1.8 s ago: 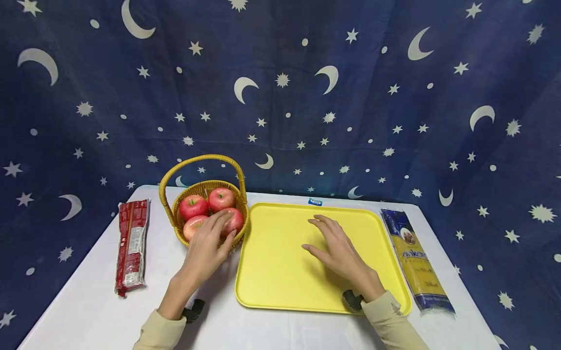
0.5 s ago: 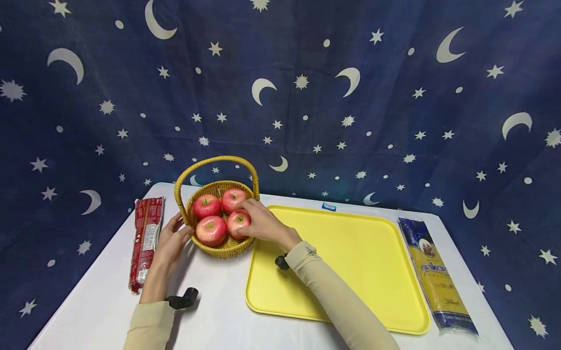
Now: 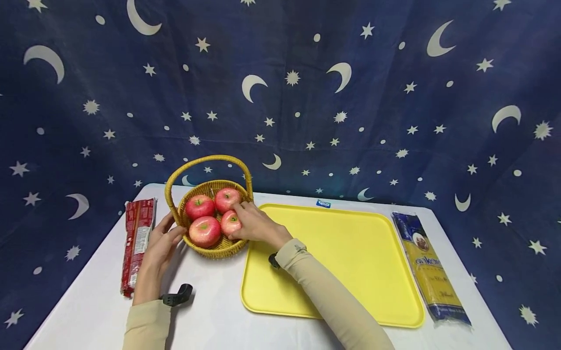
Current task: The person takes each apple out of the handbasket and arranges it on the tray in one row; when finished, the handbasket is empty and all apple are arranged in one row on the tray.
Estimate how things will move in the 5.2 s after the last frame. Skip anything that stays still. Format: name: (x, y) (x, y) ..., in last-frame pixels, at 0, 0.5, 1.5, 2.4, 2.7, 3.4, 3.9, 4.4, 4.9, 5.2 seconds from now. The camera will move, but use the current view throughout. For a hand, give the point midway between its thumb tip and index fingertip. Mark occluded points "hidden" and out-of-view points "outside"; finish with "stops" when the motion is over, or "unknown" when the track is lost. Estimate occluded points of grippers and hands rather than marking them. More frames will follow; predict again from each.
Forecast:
red apple: (233, 224) (233, 218) (276, 218) stops
right hand: (230, 223) (230, 220) (272, 219) (272, 221) (269, 216) (234, 217) (215, 223) (205, 230) (203, 233) (209, 227)

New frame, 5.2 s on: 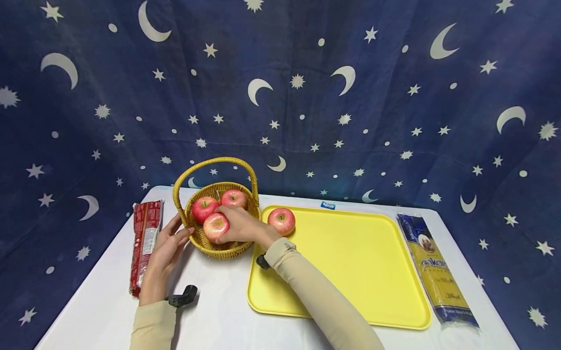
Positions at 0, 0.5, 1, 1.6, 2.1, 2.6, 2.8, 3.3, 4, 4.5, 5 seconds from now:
red apple: (216, 227) (237, 216) (268, 212) (305, 209) (315, 222) (312, 224) stops
red apple: (234, 201) (234, 201) (234, 201) (234, 201) (234, 201) (234, 201) (234, 201) (234, 201) (234, 201) (229, 203) (231, 212)
right hand: (215, 228) (236, 215) (267, 211) (305, 208) (315, 221) (311, 224) (311, 223) (292, 211) (240, 210) (224, 207) (225, 215)

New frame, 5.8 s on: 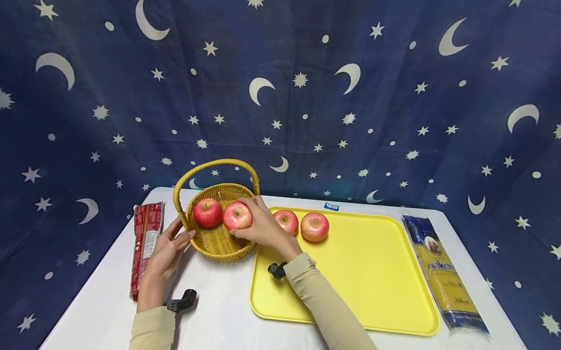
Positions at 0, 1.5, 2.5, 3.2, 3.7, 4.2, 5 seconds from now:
red apple: (238, 217) (331, 218) (349, 227) (348, 231) stops
right hand: (235, 216) (330, 215) (351, 224) (350, 229) (350, 228) (352, 222) (329, 215)

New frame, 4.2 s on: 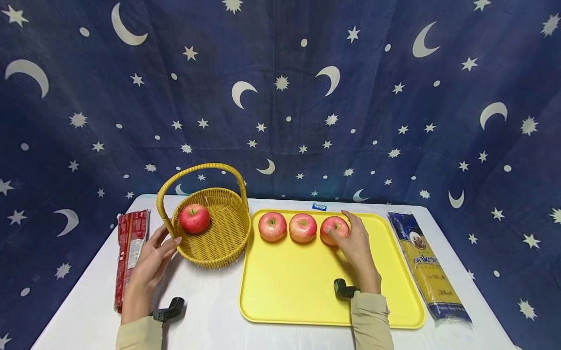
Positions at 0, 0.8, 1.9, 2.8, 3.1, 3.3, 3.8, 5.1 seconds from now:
red apple: (195, 219) (195, 219) (195, 219) (192, 219) (195, 231) (196, 241) (206, 243) (235, 224)
right hand: (339, 221) (315, 215) (223, 216) (192, 219) (193, 231) (195, 243) (208, 243) (232, 223)

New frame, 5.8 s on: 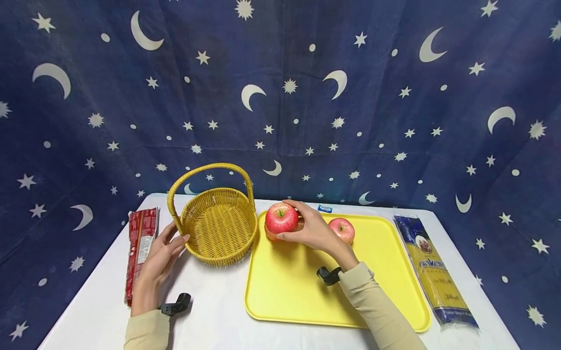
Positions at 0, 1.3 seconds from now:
red apple: (281, 219) (376, 227)
right hand: (282, 219) (378, 228)

